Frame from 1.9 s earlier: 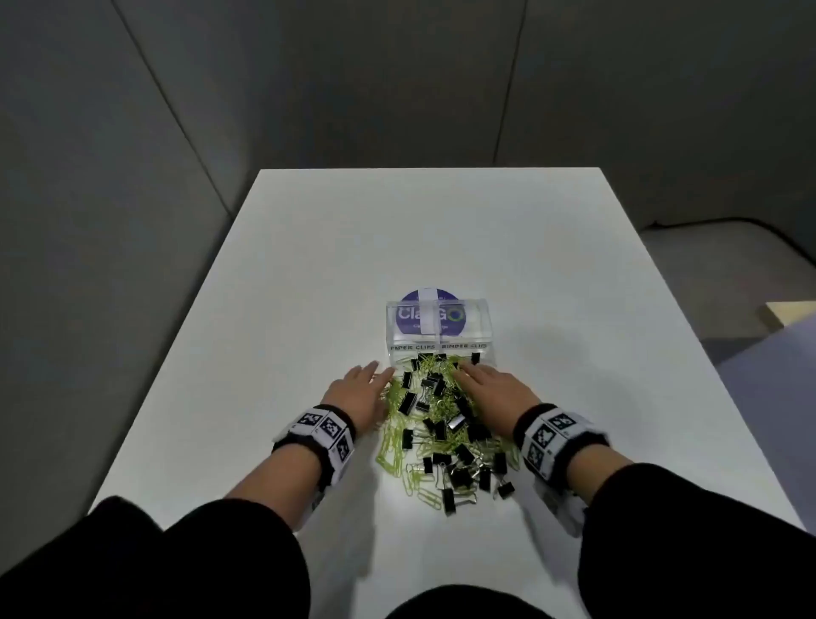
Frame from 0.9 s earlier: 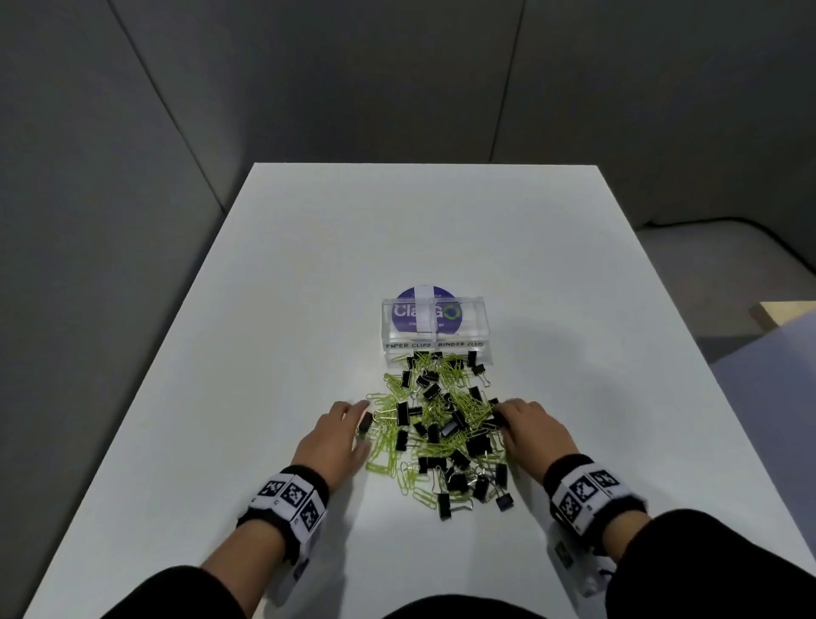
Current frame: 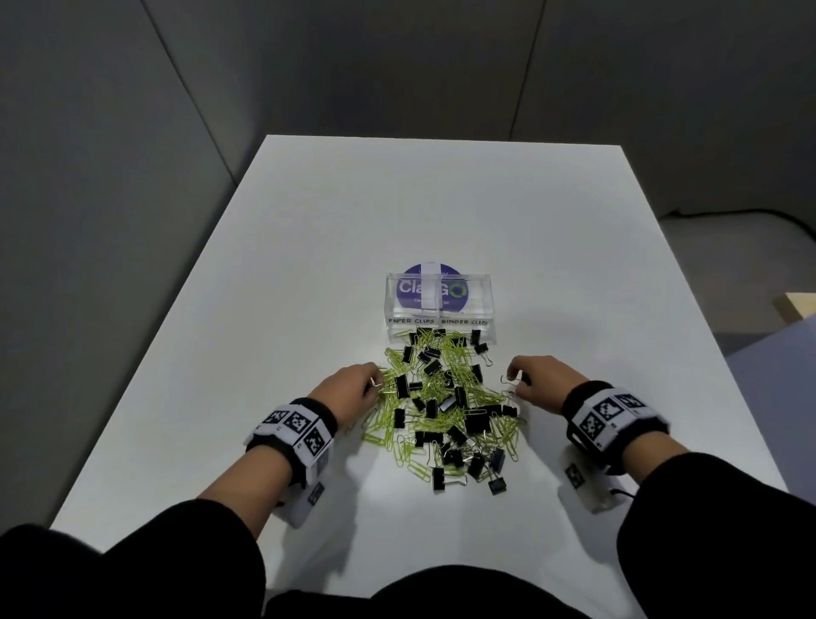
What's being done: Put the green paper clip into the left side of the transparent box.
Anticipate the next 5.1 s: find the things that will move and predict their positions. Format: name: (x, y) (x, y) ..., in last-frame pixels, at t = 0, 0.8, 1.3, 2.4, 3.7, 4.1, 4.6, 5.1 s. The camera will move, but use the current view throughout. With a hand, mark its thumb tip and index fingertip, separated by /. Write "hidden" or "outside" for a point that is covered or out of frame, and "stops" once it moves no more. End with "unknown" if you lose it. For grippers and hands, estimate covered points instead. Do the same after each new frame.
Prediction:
black binder clip: hidden (405, 396) (379, 341) (352, 321) stops
black binder clip: (408, 354) (408, 354) (408, 354) (400, 334) (383, 335) stops
black binder clip: hidden hidden (487, 370) (514, 331) (532, 344) stops
black binder clip: (525, 378) hidden hidden (521, 355) stops
left hand: (376, 384)/(383, 383) (412, 415)/(409, 388) (392, 356)/(387, 360) (399, 352)/(408, 333) (395, 365)/(422, 327) (394, 364)/(422, 329) (411, 373)/(430, 352) (415, 368)/(428, 356)
right hand: (515, 383)/(510, 377) (452, 413)/(448, 395) (459, 378)/(464, 369) (522, 330)/(515, 330) (484, 387)/(461, 342) (479, 365)/(458, 334) (467, 395)/(446, 362) (461, 375)/(452, 358)

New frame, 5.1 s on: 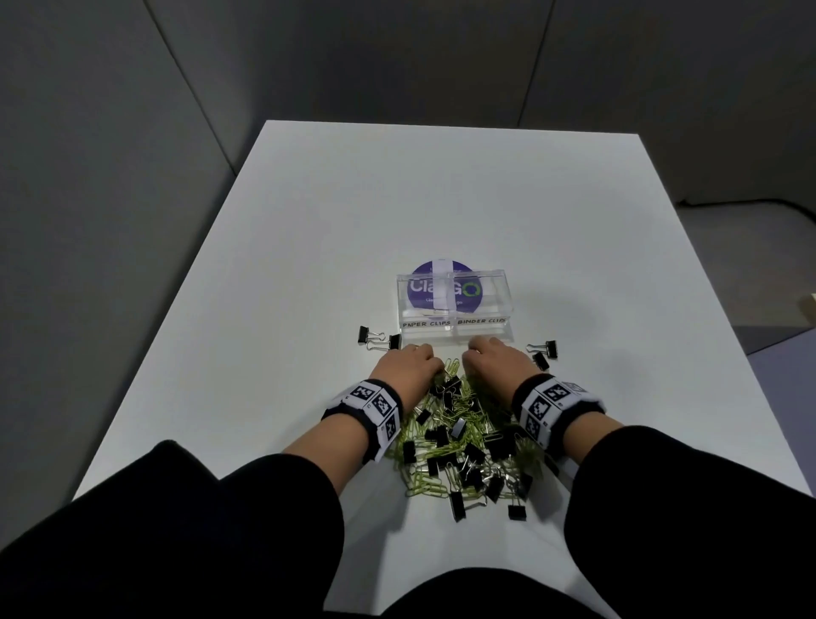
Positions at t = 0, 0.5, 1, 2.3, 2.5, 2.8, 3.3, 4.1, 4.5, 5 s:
black binder clip: hidden hidden hidden hidden (527, 354) (553, 348) (498, 343) stops
left hand: (429, 373)/(441, 360) (449, 392)/(446, 368) (406, 348)/(414, 345) (441, 366)/(449, 351) (452, 377)/(467, 359) (439, 381)/(456, 372) (427, 381)/(446, 369) (427, 365)/(430, 366) (408, 371)/(391, 385) (374, 422)/(384, 384)
right hand: (476, 380)/(467, 362) (488, 382)/(485, 374) (534, 344)/(530, 334) (543, 342)/(533, 339) (523, 352)/(515, 352) (555, 338)/(549, 339) (535, 335)/(534, 324) (479, 391)/(469, 388) (477, 384)/(473, 379) (495, 369)/(481, 363)

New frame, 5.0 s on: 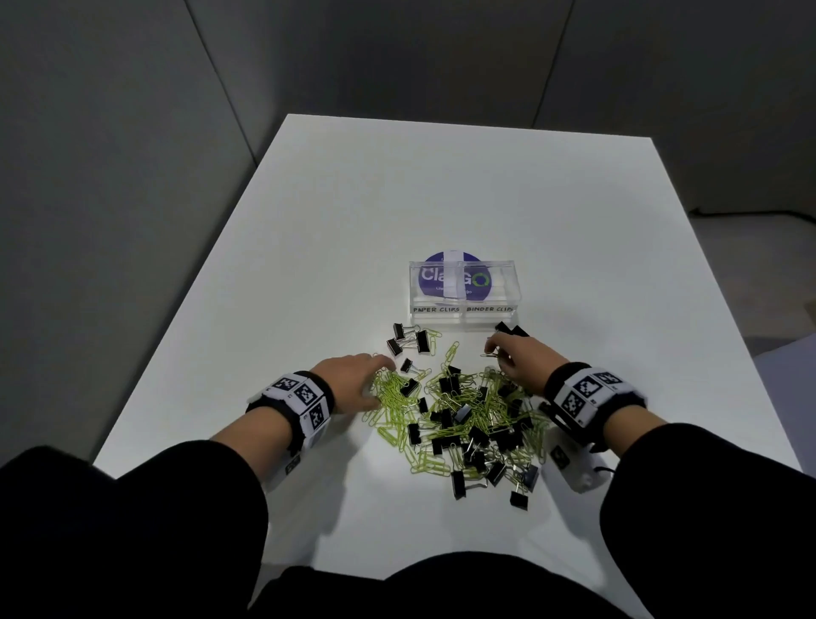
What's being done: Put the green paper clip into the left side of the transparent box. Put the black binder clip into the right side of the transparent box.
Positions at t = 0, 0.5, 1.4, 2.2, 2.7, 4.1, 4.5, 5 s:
bunch of green paper clips: hidden hidden hidden hidden hidden (397, 386) (403, 325) (429, 297)
left hand: (383, 399)/(393, 365) (418, 394)/(408, 382) (394, 373)/(369, 386) (378, 364)/(368, 374) (392, 392)/(390, 375) (392, 389)/(394, 392) (407, 315)/(403, 320) (421, 250)/(425, 262)
right hand: (501, 354)/(488, 349) (513, 372)/(503, 375) (489, 385)/(484, 376) (485, 363)/(504, 378) (427, 370)/(415, 366) (465, 363)/(475, 366) (470, 273)/(477, 282) (459, 276)/(453, 272)

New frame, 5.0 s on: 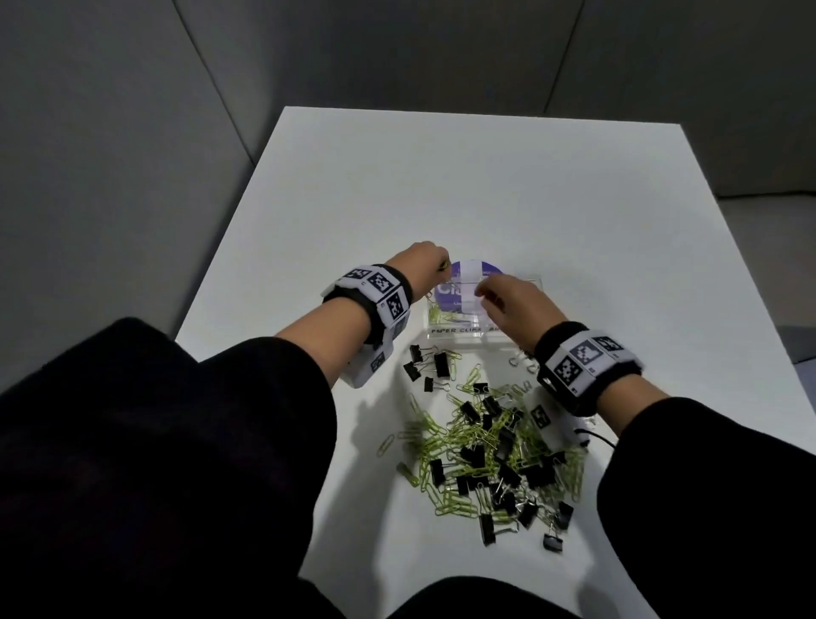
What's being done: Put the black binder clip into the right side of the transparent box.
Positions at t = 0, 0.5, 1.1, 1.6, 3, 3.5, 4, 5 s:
left hand: (441, 269)/(444, 281) (486, 314)/(487, 313) (426, 375)/(438, 353) (450, 373)/(465, 348) (448, 375)/(450, 371) (434, 365)/(436, 373) (402, 411)/(412, 392) (387, 405)/(393, 410)
right hand: (484, 297)/(475, 291) (525, 392)/(520, 382) (483, 392)/(457, 362) (492, 395)/(482, 387) (481, 390)/(484, 387) (515, 371)/(512, 383) (478, 385)/(485, 372) (491, 388)/(486, 398)

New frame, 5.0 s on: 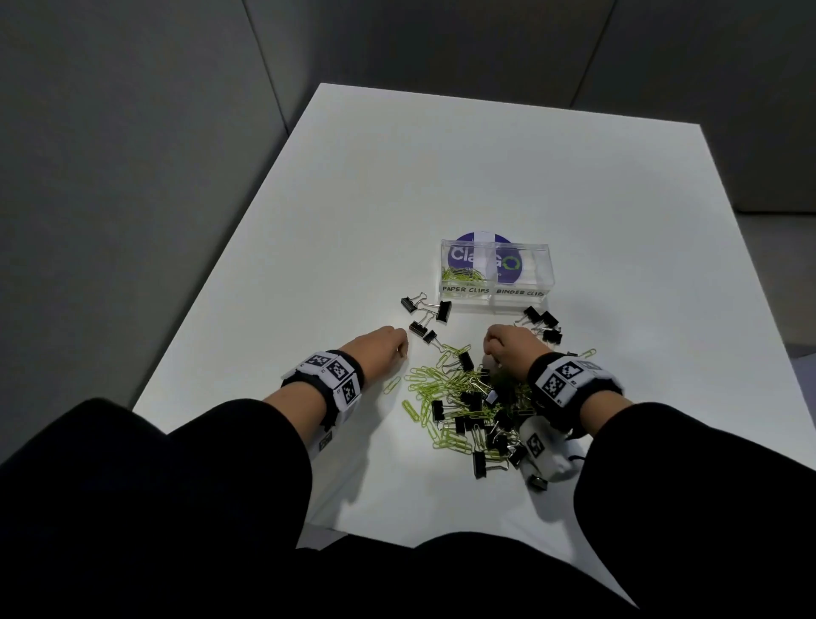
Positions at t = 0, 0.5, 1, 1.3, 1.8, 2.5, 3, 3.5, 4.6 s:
black binder clip: (467, 361) (466, 360) (513, 324) (517, 326) (524, 329) stops
bunch of green paper clips: hidden hidden hidden (435, 372) (434, 366) (436, 363) (441, 313) (446, 241) hidden
left hand: (396, 349)/(401, 355) (404, 382)/(402, 359) (437, 390)/(435, 361) (440, 392)/(440, 354) (435, 372)/(428, 360) (434, 370)/(430, 362) (445, 319)/(444, 317) (446, 239)/(448, 238) (509, 278)/(511, 277)
right hand: (493, 343)/(488, 352) (467, 363)/(466, 344) (511, 328)/(517, 317) (485, 345)/(493, 308) (451, 384)/(461, 356) (472, 373)/(465, 365) (492, 286)/(495, 293) (463, 256)/(463, 249) (568, 366)/(570, 359)

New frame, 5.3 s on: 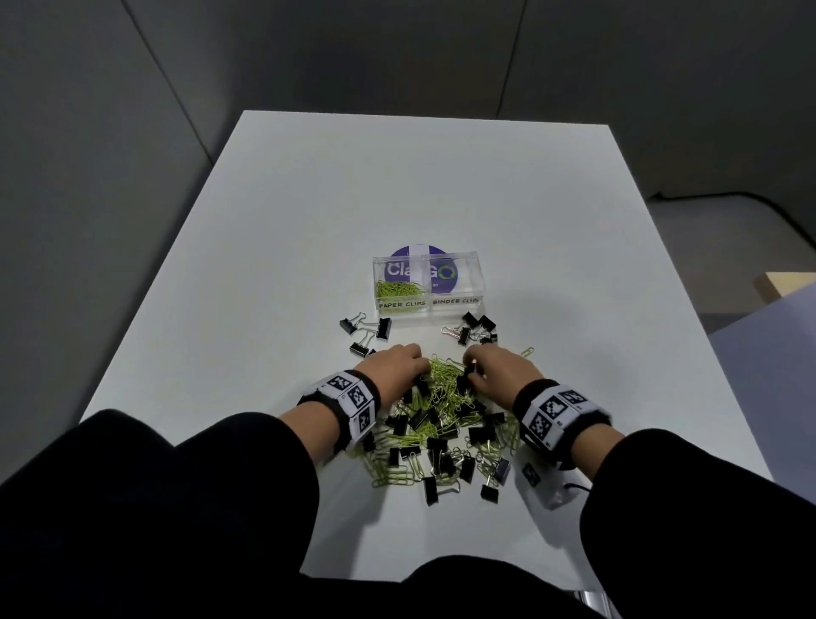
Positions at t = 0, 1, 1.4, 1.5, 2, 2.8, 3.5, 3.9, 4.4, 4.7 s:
black binder clip: hidden (415, 383) (403, 369) (395, 349) (363, 315) stops
left hand: (410, 378)/(429, 365) (426, 395)/(424, 373) (418, 372)/(416, 361) (408, 354)/(410, 341) (408, 382)/(416, 376) (400, 394)/(399, 382) (370, 323)/(381, 322) (419, 351)/(427, 342) (434, 395)/(446, 374) (428, 387)/(431, 377)
right hand: (470, 371)/(465, 360) (464, 363)/(468, 353) (466, 371)/(468, 364) (464, 375)/(466, 363) (469, 352)/(467, 354) (453, 397)/(458, 383) (469, 321)/(465, 316) (472, 348)/(473, 342) (484, 395)/(484, 384) (480, 381)/(480, 378)

